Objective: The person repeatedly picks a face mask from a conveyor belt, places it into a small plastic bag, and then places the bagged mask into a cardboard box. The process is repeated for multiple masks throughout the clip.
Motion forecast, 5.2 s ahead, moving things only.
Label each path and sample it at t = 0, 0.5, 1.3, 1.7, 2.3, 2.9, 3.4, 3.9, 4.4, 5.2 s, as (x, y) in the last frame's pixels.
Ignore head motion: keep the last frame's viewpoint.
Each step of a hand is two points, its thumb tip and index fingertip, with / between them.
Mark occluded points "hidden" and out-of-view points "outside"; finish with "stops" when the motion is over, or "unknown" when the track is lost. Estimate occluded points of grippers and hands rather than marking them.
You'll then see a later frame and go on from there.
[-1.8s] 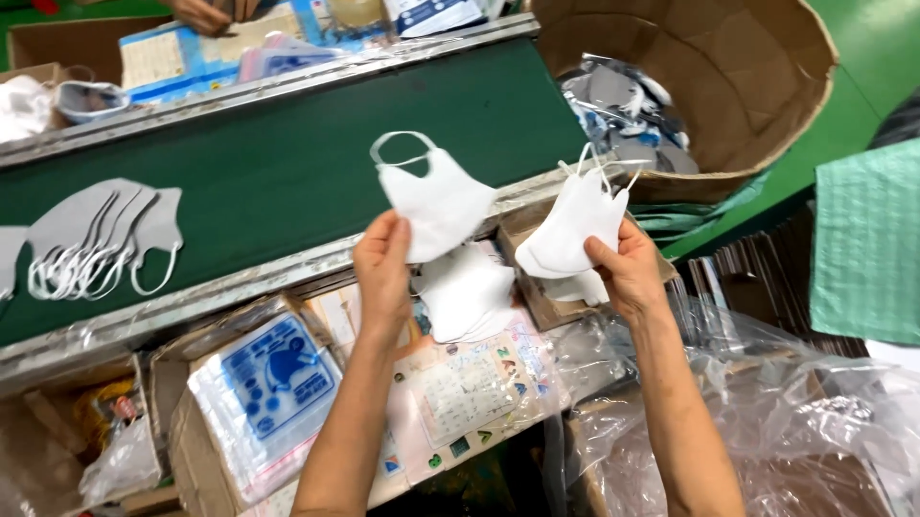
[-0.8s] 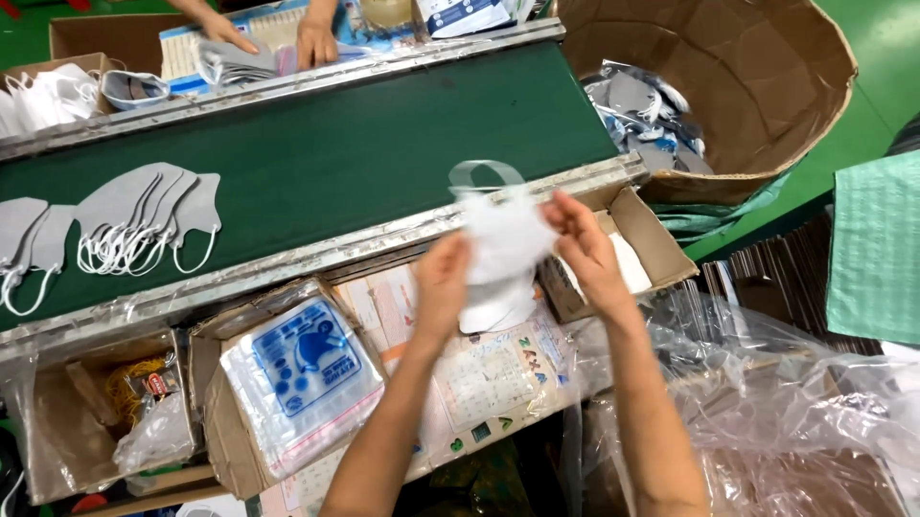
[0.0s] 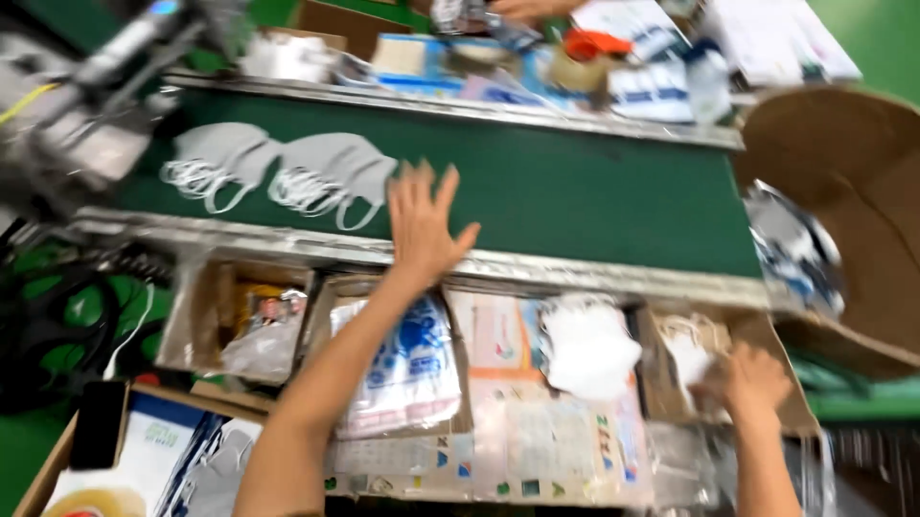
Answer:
stack of grey face masks: (333, 169) (371, 151) (603, 400) (530, 439) (524, 487) (553, 427) (539, 416) (554, 470) (548, 455) outside
clear plastic bag with blue print: (405, 359) (405, 359) (405, 359) (405, 359) (405, 359) (398, 333) (468, 383) (546, 459) (547, 449) (555, 513)
left hand: (467, 223)/(444, 170) (377, 185)/(370, 167) (506, 439)/(509, 376) (511, 456)/(511, 413) (507, 483)/(536, 438) (419, 344)/(417, 344) (467, 390)/(466, 377) (515, 477)/(537, 430) (550, 488)/(566, 448) (549, 500)/(581, 417)
right hand: (691, 389)/(726, 357) (658, 357)/(683, 327) (606, 410)/(645, 385) (544, 457)/(599, 410) (510, 457)/(532, 399) (533, 447)/(549, 432) (516, 430)/(534, 406) (582, 485)/(593, 463) (573, 477)/(589, 462) (594, 467)/(601, 446)

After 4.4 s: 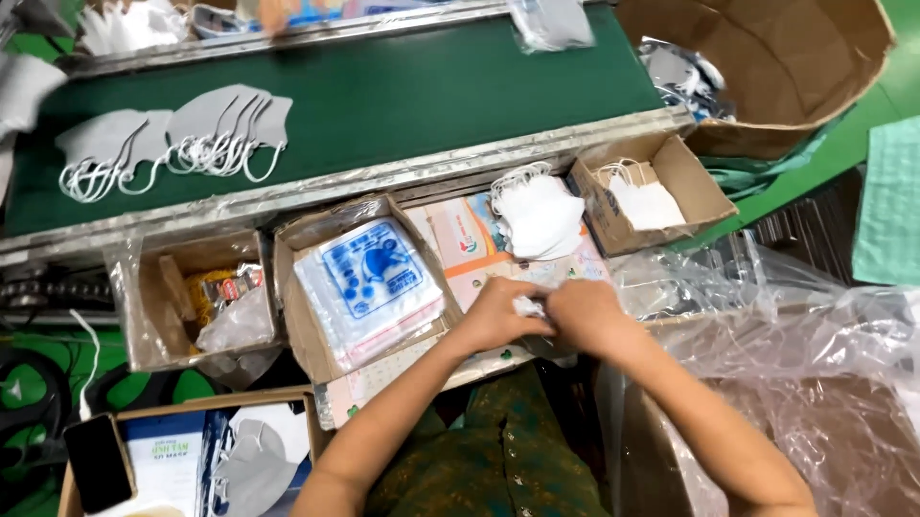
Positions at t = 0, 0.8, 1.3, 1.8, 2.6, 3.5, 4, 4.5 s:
stack of grey face masks: (535, 310) (554, 350) (551, 362) (573, 352) (551, 342) hidden hidden hidden
clear plastic bag with blue print: (532, 310) (554, 334) (552, 346) (579, 338) (545, 324) hidden hidden hidden
stack of grey face masks: (112, 144) (112, 144) (112, 144) (112, 144) (112, 144) (225, 114) (466, 205) (587, 259)
left hand: (545, 334)/(547, 300) (547, 334)/(551, 261) (549, 348)/(546, 271) (561, 338)/(557, 267) (502, 282)/(494, 280) (272, 143)/(227, 107) (450, 233)/(457, 215) (514, 321)/(499, 272)
right hand: (560, 327)/(569, 311) (573, 284)/(574, 263) (777, 341)/(785, 324) (648, 354)/(661, 302) (611, 304)/(624, 311) (555, 270)/(548, 258) (529, 220)/(539, 163) (598, 272)/(606, 249)

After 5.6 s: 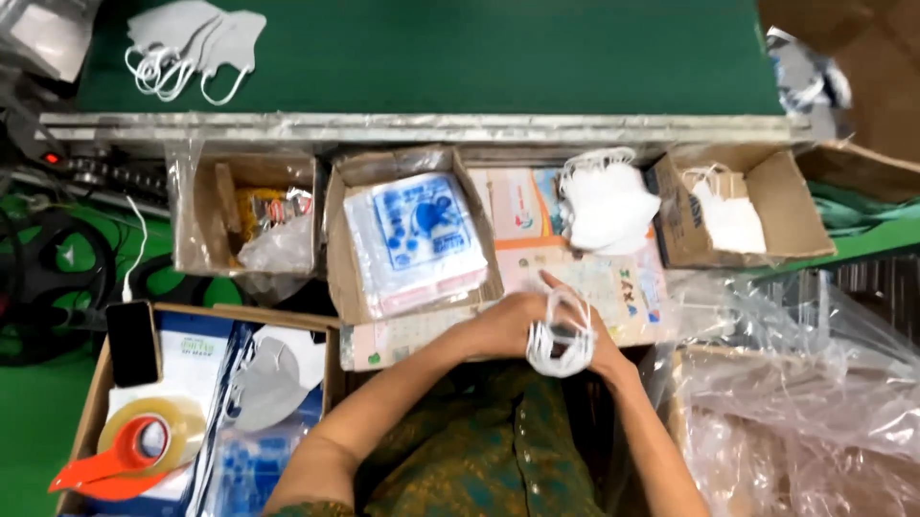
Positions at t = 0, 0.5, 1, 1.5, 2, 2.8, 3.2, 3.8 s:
stack of grey face masks: (558, 333) (610, 289) (589, 278) (618, 320) (602, 340) (632, 386) (633, 358) (643, 376)
clear plastic bag with blue print: (415, 237) (424, 229) (514, 260) (598, 311) (592, 329) (615, 362) (620, 341) (627, 358)
left hand: (556, 347)/(576, 327) (445, 243)/(445, 242) (502, 263)/(504, 250) (579, 344)/(603, 281) (597, 339)/(605, 309) (605, 340)/(626, 281) (602, 328)/(615, 270) (613, 327)/(632, 276)
right hand: (545, 335)/(557, 279) (587, 307)/(613, 279) (555, 296)/(569, 274) (623, 326)/(623, 301) (607, 338)/(611, 323) (637, 296)/(644, 279) (884, 447)/(888, 433) (685, 363)/(680, 327)

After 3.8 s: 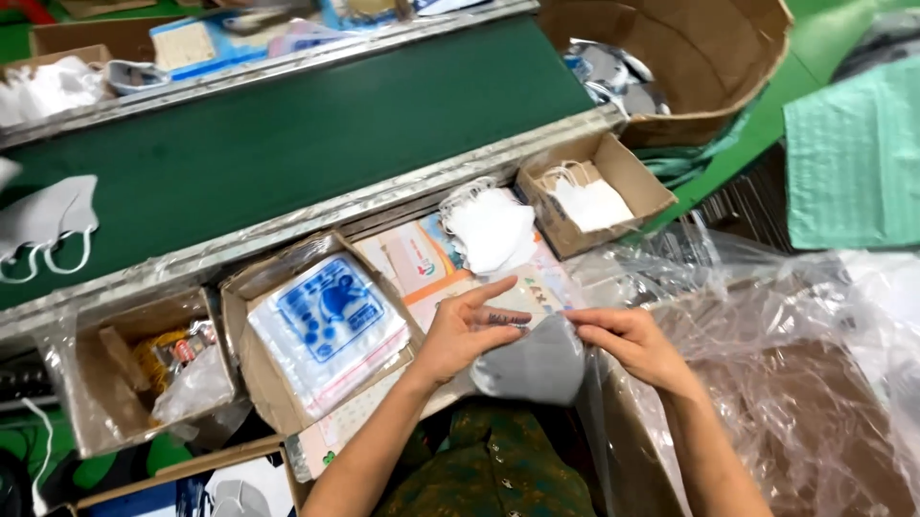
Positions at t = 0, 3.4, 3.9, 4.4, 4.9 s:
stack of grey face masks: (46, 218) (46, 218) (46, 218) (243, 176) (537, 376)
left hand: (512, 329)/(513, 279) (238, 199)/(199, 171) (207, 201)/(133, 147) (239, 205)/(229, 189) (397, 330)/(398, 293)

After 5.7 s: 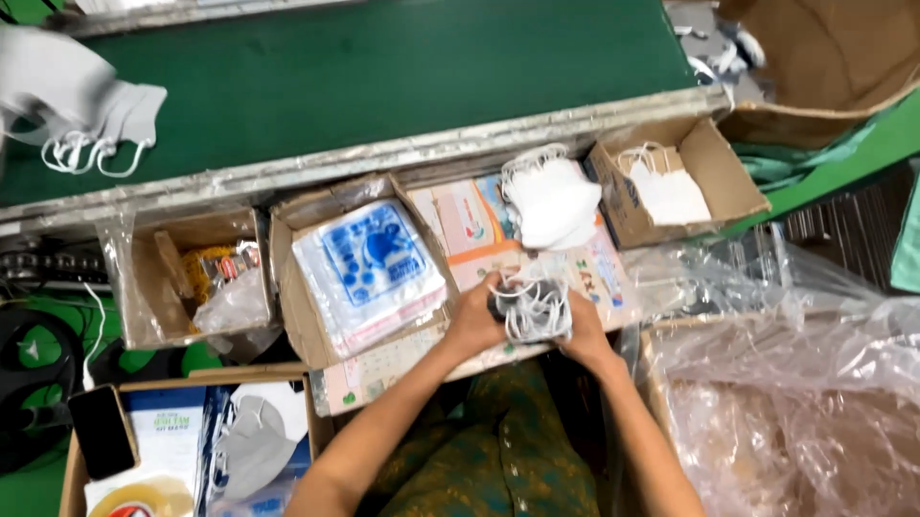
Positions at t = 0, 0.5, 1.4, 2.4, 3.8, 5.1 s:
stack of grey face masks: (532, 304) (532, 350) (487, 297) (534, 303) (557, 371) (561, 366)
clear plastic bag with blue print: (371, 267) (371, 267) (376, 254) (524, 300) (555, 355) (559, 353)
left hand: (527, 325)/(523, 279) (528, 350)/(550, 324) (429, 266)/(429, 261) (524, 341)/(530, 256) (556, 343)/(572, 278) (510, 293)/(536, 284)
right hand: (541, 320)/(552, 275) (524, 329)/(530, 270) (489, 313)/(501, 284) (556, 325)/(564, 301) (590, 287)/(595, 275) (643, 331)/(626, 304)

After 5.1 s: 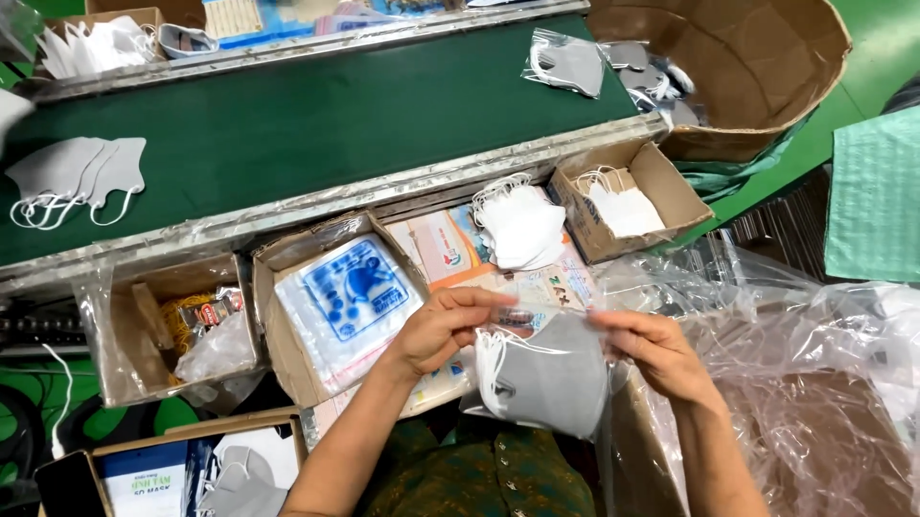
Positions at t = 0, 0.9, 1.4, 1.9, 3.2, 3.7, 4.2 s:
stack of grey face masks: (543, 376) (695, 47) hidden hidden hidden hidden hidden
clear plastic bag with blue print: (540, 365) (695, 47) hidden hidden hidden hidden hidden
stack of grey face masks: (79, 172) (79, 172) (79, 172) (79, 172) (79, 172) (79, 172) (172, 151)
left hand: (487, 311)/(510, 301) (421, 277)/(408, 243) (439, 284)/(432, 252) (454, 300)/(452, 266) (449, 300)/(446, 263) (429, 261)/(431, 246) (264, 160)/(180, 101)
right hand: (613, 334)/(595, 310) (756, 201)/(734, 223) (804, 408)/(811, 383) (796, 419)/(809, 420) (818, 432)/(861, 420) (724, 359)/(720, 357) (574, 326)/(572, 331)

